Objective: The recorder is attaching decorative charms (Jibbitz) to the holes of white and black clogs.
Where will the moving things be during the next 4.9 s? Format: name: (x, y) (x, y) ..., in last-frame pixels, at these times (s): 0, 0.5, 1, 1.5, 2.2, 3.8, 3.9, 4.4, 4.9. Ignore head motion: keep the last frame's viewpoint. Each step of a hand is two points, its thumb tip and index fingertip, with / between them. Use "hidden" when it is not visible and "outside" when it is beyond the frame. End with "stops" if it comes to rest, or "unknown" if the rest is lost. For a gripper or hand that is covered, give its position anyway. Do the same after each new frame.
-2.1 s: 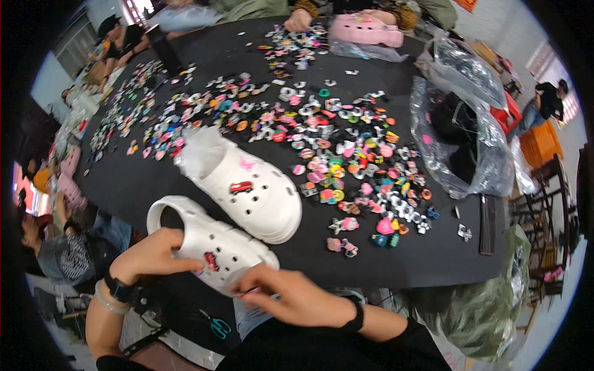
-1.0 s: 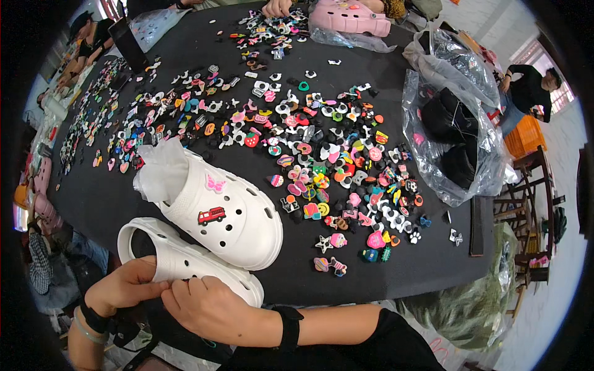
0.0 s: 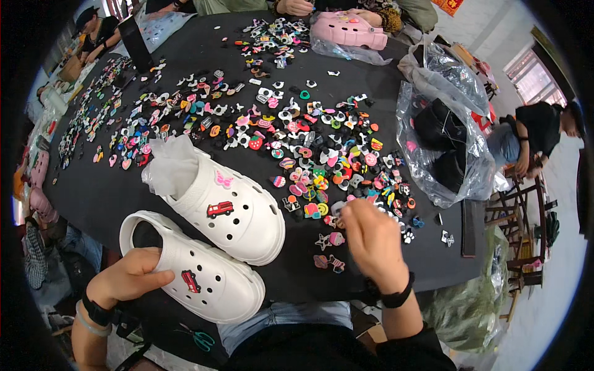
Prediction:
white clog with fire truck charm: (197, 271) (199, 267) (181, 256) (186, 255) (187, 255) (167, 262) (166, 260) (168, 265) (164, 252)
red butterfly charm: hidden (353, 229) (182, 295) hidden hidden hidden hidden (173, 294) (163, 279)
left hand: (172, 276)/(183, 271) (177, 271)/(176, 271) (186, 267)/(175, 277) (177, 310)/(176, 276) (159, 297)/(172, 277) (165, 297)/(170, 278) (167, 297)/(172, 278) (170, 304)/(175, 279) (150, 282)/(148, 251)
right hand: (343, 211)/(351, 217) (360, 227)/(345, 199) (196, 303)/(194, 294) (186, 305)/(182, 299) (181, 306)/(181, 296) (198, 315)/(177, 294) (199, 315)/(177, 295) (205, 318)/(187, 306) (264, 331)/(252, 323)

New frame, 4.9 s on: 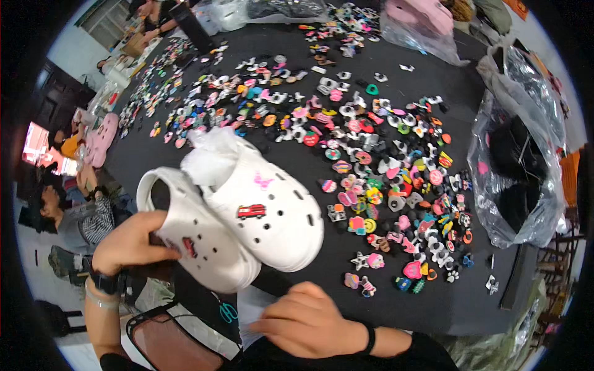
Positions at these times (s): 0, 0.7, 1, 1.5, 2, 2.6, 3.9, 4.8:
white clog with fire truck charm: (200, 234) (212, 229) (212, 228) (211, 229) (213, 229) (213, 227) (214, 216) (212, 231)
red butterfly charm: (198, 255) (185, 237) (188, 235) (189, 234) (192, 235) (195, 236) hidden hidden
pink and yellow butterfly charm: hidden hidden hidden (345, 222) (324, 271) (320, 268) stops
left hand: (180, 259)/(185, 230) (187, 249)/(193, 228) (189, 249)/(193, 227) (189, 249)/(194, 227) (192, 241)/(199, 228) (196, 234)/(199, 229) (185, 231)/(204, 219) (190, 232)/(198, 220)
right hand: (271, 333)/(259, 324) (367, 291)/(373, 269) (374, 185)/(379, 169) (354, 229)/(354, 220) (338, 273)/(346, 269) (240, 315)/(236, 303) (186, 250)/(183, 238) (372, 257)/(375, 244)

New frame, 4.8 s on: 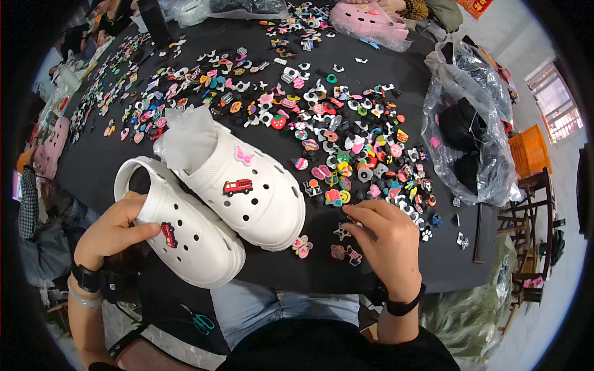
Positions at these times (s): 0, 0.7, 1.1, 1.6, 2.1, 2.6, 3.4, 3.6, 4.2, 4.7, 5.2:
white clog with fire truck charm: (181, 227) (183, 228) (179, 227) (167, 223) (165, 207) (182, 228) (182, 225) (182, 230) (182, 235) (180, 234) (174, 219)
pink and yellow butterfly charm: (302, 246) (302, 246) (282, 278) (173, 255) hidden hidden hidden (150, 243) hidden hidden (142, 224)
left hand: (158, 230)/(164, 217) (158, 230)/(163, 220) (158, 226)/(163, 218) (152, 232)/(166, 222) (166, 255)/(167, 223) (160, 252)/(162, 232) (156, 251)/(161, 230) (152, 253)/(157, 231) (150, 260)/(159, 236) (147, 259)/(156, 234) (142, 246)/(148, 218)
right hand: (350, 227)/(351, 213) (325, 255)/(329, 235) (291, 280)/(295, 271) (185, 264)/(187, 259) (169, 245)/(169, 240) (230, 297)/(217, 270) (244, 297)/(232, 280) (285, 294)/(276, 278) (358, 276)/(358, 266) (335, 280)/(333, 267) (337, 274)/(337, 265)

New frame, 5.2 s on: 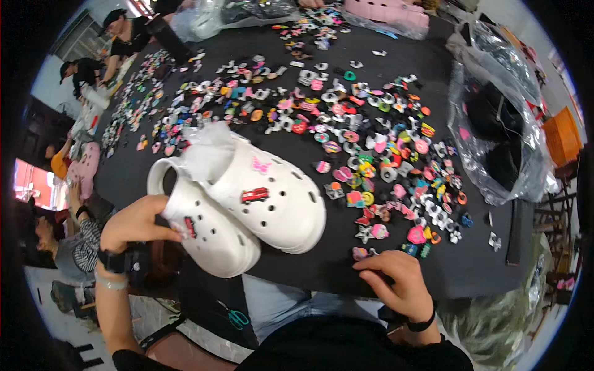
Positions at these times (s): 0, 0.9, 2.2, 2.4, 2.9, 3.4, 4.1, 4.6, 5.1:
white clog with fire truck charm: (206, 223) (190, 213) stops
white clog stuffed with tissue paper: (259, 188) (259, 188) (259, 188) (259, 188) (259, 188) (259, 188) (259, 188) (266, 185) (246, 197)
striped cupcake charm: (321, 167) (321, 167) (321, 167) (331, 166) (385, 239) (308, 287) (329, 292) (322, 294) (330, 305)
left hand: (177, 246)/(184, 221) (199, 238)/(186, 230) (250, 247)/(230, 221) (254, 246)/(235, 219) (258, 250)/(241, 227) (249, 246)/(236, 226) (289, 266)/(288, 244) (303, 254)/(304, 216) (269, 273)/(272, 243)
right hand: (362, 277)/(362, 268) (376, 269)/(373, 256) (335, 176)/(337, 162) (337, 169)/(341, 160) (388, 244)/(384, 230) (313, 294)/(304, 280) (328, 299)/(322, 286) (321, 304)/(315, 291) (330, 312)/(325, 301)

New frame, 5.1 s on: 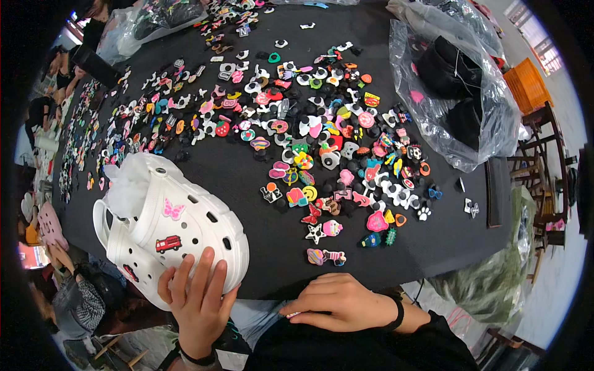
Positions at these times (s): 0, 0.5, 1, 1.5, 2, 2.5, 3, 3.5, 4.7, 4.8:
white clog stuffed with tissue paper: (181, 223) (178, 229) (175, 227) (166, 239) (174, 230) (188, 232) (190, 230) (190, 230) stops
striped cupcake charm: (293, 315) (297, 295) (297, 289) (247, 289) (188, 270) (214, 270) (210, 273) (212, 273) hidden hidden
left hand: (230, 290)/(218, 265) (225, 299)/(219, 279) (230, 297)/(224, 275) (149, 285)/(116, 247) (171, 262)/(176, 229) (184, 267)/(197, 237) (188, 268)/(198, 238) (197, 262)/(200, 239) (208, 296)/(222, 246) (211, 299)/(222, 244)
right hand: (296, 322)/(288, 312) (298, 301)/(288, 284) (300, 299)/(291, 279) (247, 295)/(235, 280) (190, 277)/(193, 267) (220, 274)/(226, 270) (218, 279)/(218, 272) (219, 279)/(215, 269) (223, 293)/(227, 280) (220, 295)/(217, 276)

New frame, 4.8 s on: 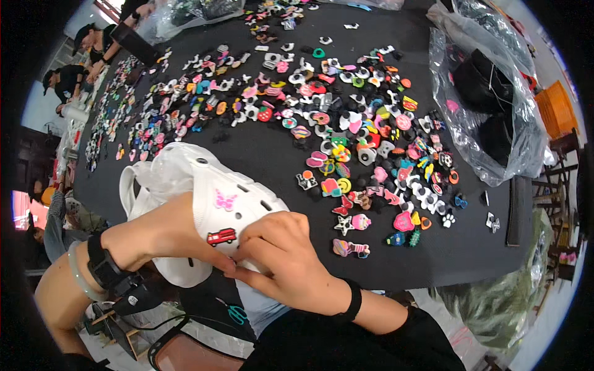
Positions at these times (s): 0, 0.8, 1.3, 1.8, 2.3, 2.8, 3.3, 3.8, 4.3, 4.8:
white clog with fire truck charm: (153, 199) (153, 199) (153, 199) (153, 199) (153, 199) (153, 199) (153, 199) (153, 199) (153, 199) (167, 228)
white clog stuffed with tissue paper: (226, 206) (224, 199) (232, 209) (230, 212) (232, 211) (229, 208) (228, 208) (216, 214) stops
left hand: (230, 277)/(249, 225) (231, 266)/(235, 220) (231, 263)/(235, 218) (217, 272)/(245, 220) (230, 268)/(237, 216) (222, 267)/(245, 219) (221, 262)/(237, 218) (210, 255)/(204, 215) (154, 255)/(128, 229) (139, 248)/(130, 231)
right hand: (240, 275)/(240, 255) (234, 282)/(227, 238) (255, 296)/(232, 271) (255, 296)/(233, 272) (262, 297)/(243, 275) (259, 285)/(233, 270) (260, 285)/(238, 264) (328, 290)/(316, 282) (383, 249)/(381, 244) (390, 240)/(388, 232)

